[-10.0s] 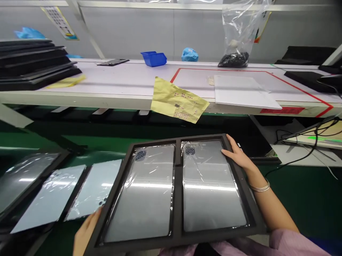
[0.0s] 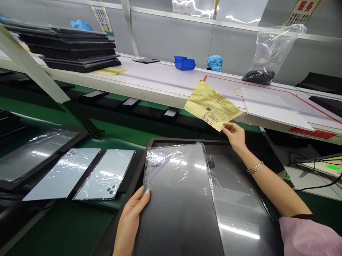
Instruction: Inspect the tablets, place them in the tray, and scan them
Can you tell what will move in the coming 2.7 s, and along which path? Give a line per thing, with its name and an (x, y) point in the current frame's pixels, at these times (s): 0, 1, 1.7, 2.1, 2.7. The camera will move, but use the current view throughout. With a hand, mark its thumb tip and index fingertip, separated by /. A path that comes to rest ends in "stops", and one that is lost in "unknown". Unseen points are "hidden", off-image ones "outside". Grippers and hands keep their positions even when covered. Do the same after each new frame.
gray tablet in plastic film: (176, 206) (178, 201) (175, 207) (174, 201) (168, 200)
left hand: (155, 186)/(156, 179) (155, 185)/(157, 178) (153, 191)/(156, 190) (149, 197)/(154, 197) (145, 199)/(152, 201)
right hand: (221, 128)/(223, 125) (215, 125)/(216, 122) (216, 126)/(218, 126) (191, 155)/(189, 159) (153, 159)/(149, 166)

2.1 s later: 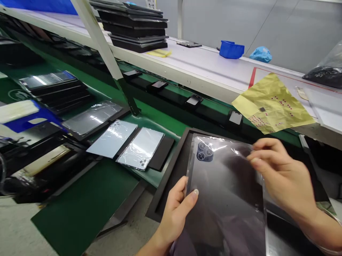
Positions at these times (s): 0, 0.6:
right hand: (248, 159)/(244, 162) (206, 152)/(202, 158)

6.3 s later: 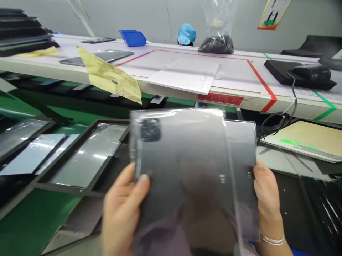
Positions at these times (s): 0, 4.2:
gray tablet in plastic film: (182, 185) (209, 178)
gray tablet in plastic film: (242, 178) (209, 193)
left hand: (161, 172)/(155, 157) (173, 169)/(175, 164)
right hand: (256, 162)/(244, 155) outside

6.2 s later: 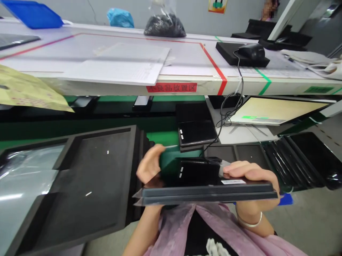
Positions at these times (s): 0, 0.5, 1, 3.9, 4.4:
gray tablet in plastic film: (206, 178) (206, 181) (205, 182) (246, 177) (225, 169)
gray tablet in plastic film: (206, 197) (211, 203) (205, 206) (271, 194) hidden
left hand: (170, 167)/(162, 159) (190, 182)/(198, 179) (126, 188)/(127, 177) (239, 171)/(229, 165) (221, 162)/(214, 159)

